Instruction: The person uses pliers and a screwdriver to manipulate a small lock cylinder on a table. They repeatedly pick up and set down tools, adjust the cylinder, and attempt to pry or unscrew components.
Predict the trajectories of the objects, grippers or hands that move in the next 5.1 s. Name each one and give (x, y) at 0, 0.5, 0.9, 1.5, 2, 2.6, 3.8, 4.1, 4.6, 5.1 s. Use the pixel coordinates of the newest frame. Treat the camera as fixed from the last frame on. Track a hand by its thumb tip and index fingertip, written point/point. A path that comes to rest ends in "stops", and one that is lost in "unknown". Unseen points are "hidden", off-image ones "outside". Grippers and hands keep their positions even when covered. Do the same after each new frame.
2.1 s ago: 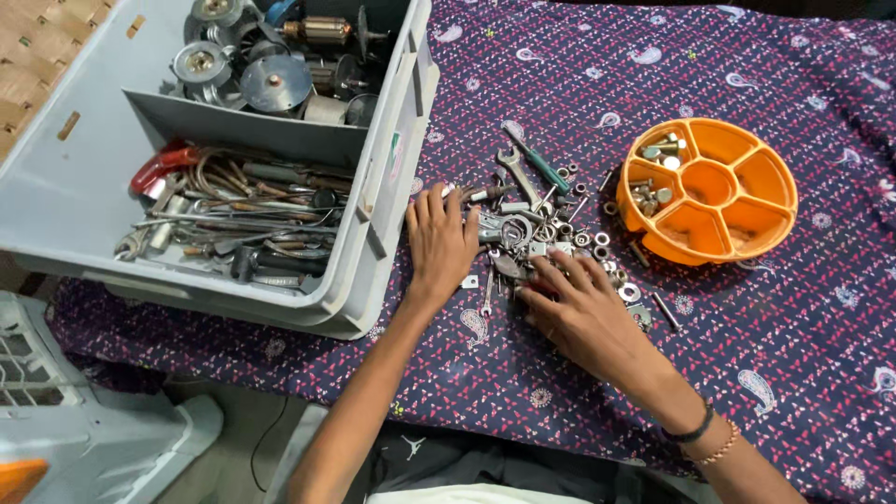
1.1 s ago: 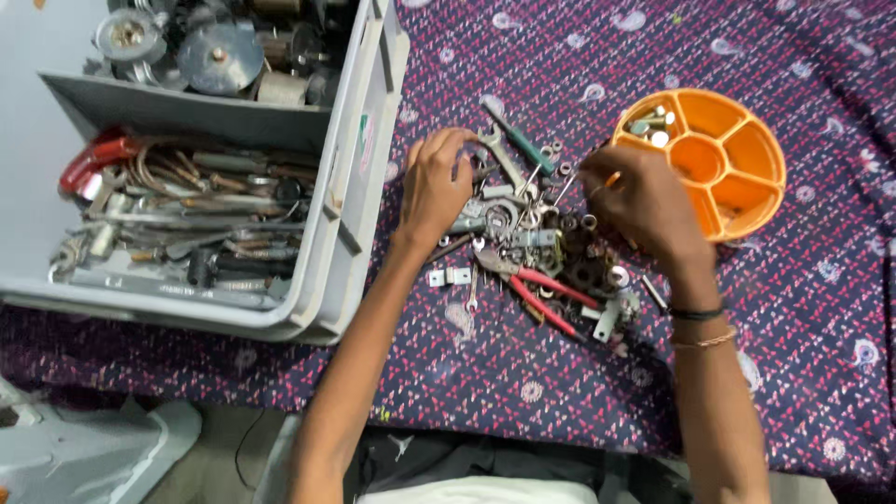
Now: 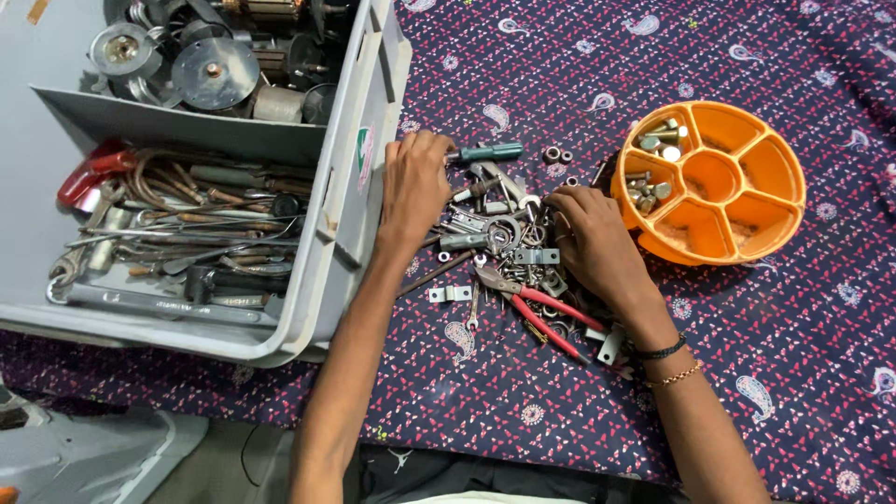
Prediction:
white and metal spark plug: hidden (465, 190) (433, 180) (421, 177) (415, 179) (418, 185) (437, 176) (440, 180) (432, 177) (428, 182)
left hand: (441, 157)/(448, 148) (444, 195)/(446, 191) (421, 197)/(417, 188) (407, 197)/(409, 182) (417, 189)/(415, 181) (418, 183)/(419, 183) (419, 187)/(419, 178) stops
right hand: (559, 224)/(549, 198) (707, 167)/(693, 160) (673, 282)/(675, 280) (634, 278)/(633, 266) (645, 292)/(645, 278) (457, 288)/(462, 232) (651, 191)/(649, 190) (633, 200)/(631, 188) (554, 227)/(510, 195) (558, 210)/(557, 198)

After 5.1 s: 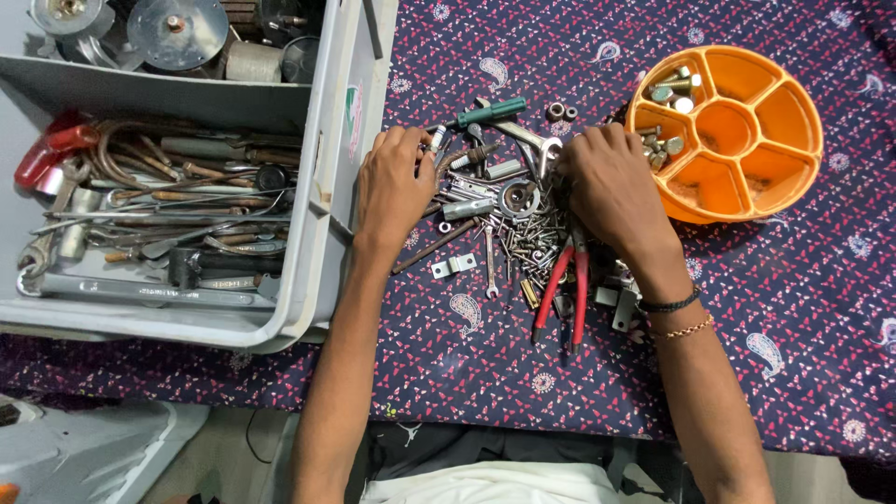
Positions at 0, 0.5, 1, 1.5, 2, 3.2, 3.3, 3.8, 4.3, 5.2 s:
small T-shaped metal hammer: hidden (511, 202) (531, 198) (513, 201) (481, 341) (709, 378) (638, 325) (558, 317) (548, 324) (565, 354)
small brass lock cylinder: (529, 293) (529, 293) (529, 293) (529, 293) (529, 293) (547, 294) (542, 298) (518, 317) (510, 318) (510, 308)
left hand: (428, 153)/(424, 143) (484, 152)/(486, 131) (527, 194)/(520, 192) (504, 172)/(500, 184) (482, 147)/(485, 160) (523, 297)/(534, 288) (520, 300)/(532, 291) (505, 324)/(511, 313) (504, 331)/(505, 312) (506, 312)/(496, 314)
right hand: (572, 170)/(572, 157) (518, 210)/(495, 212) (543, 224)/(525, 196) (523, 224)/(523, 215) (504, 365)/(504, 354) (644, 361)/(628, 349) (618, 347)/(600, 339) (561, 347)/(536, 347) (554, 352)/(552, 337) (557, 362)/(558, 346)

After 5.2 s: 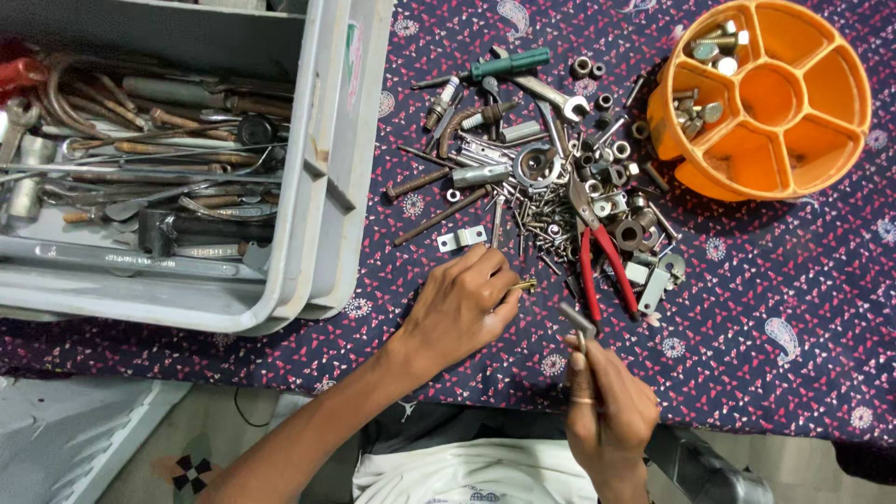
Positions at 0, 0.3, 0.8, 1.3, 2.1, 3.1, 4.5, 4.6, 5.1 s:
small T-shaped metal hammer: (581, 336) (577, 329) (555, 305) (583, 322) (551, 305) (601, 327) (558, 306) (582, 314) (580, 303)
small brass lock cylinder: (524, 286) (526, 283) (531, 282) (528, 284) (530, 283) (534, 286) (532, 291) (534, 289) (531, 303)
left hand: (518, 290)/(507, 290) (519, 291)/(508, 289) (518, 302)/(510, 295) (510, 303)/(510, 295) (520, 302)/(514, 295) (524, 296)/(519, 290) (525, 299)/(518, 293) (524, 299)/(519, 293) (527, 320)/(515, 308)
right hand: (572, 345)/(574, 327) (570, 342)/(572, 325) (563, 346)/(565, 325) (570, 338)/(572, 320) (563, 341)/(565, 324) (584, 344)/(579, 328) (569, 346)/(566, 346) (579, 350)/(571, 354) (596, 347)/(574, 343)

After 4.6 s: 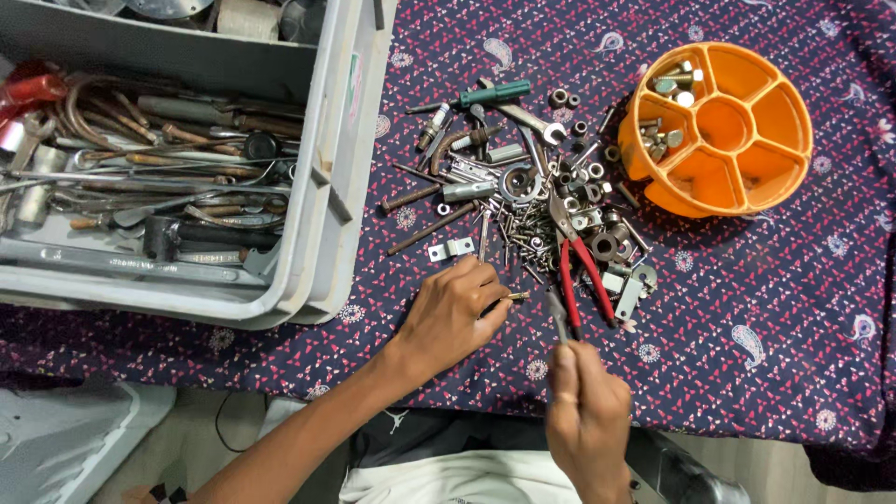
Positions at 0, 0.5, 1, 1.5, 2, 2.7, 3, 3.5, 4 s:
small T-shaped metal hammer: (560, 321) (559, 310) (531, 312) (542, 315) (577, 342) (546, 314) (535, 306) (536, 336) (557, 383)
small brass lock cylinder: (517, 297) (514, 309) (505, 306) (514, 304) (515, 305) (513, 306) (511, 301) (506, 303) (523, 345)
left hand: (507, 307)/(503, 301) (511, 327)/(499, 316) (496, 317)/(499, 307) (487, 311)/(491, 310) (490, 312)/(497, 310) (489, 315)/(496, 311) (484, 308)/(496, 303) (511, 317)/(503, 292) (511, 369)/(535, 331)
right hand: (558, 354)/(552, 358) (574, 350)/(554, 348) (544, 341)/(544, 326) (548, 347)/(545, 341) (560, 353)/(551, 351) (554, 342)/(549, 341) (553, 339)/(555, 319) (561, 368)/(560, 346) (560, 415)/(559, 404)

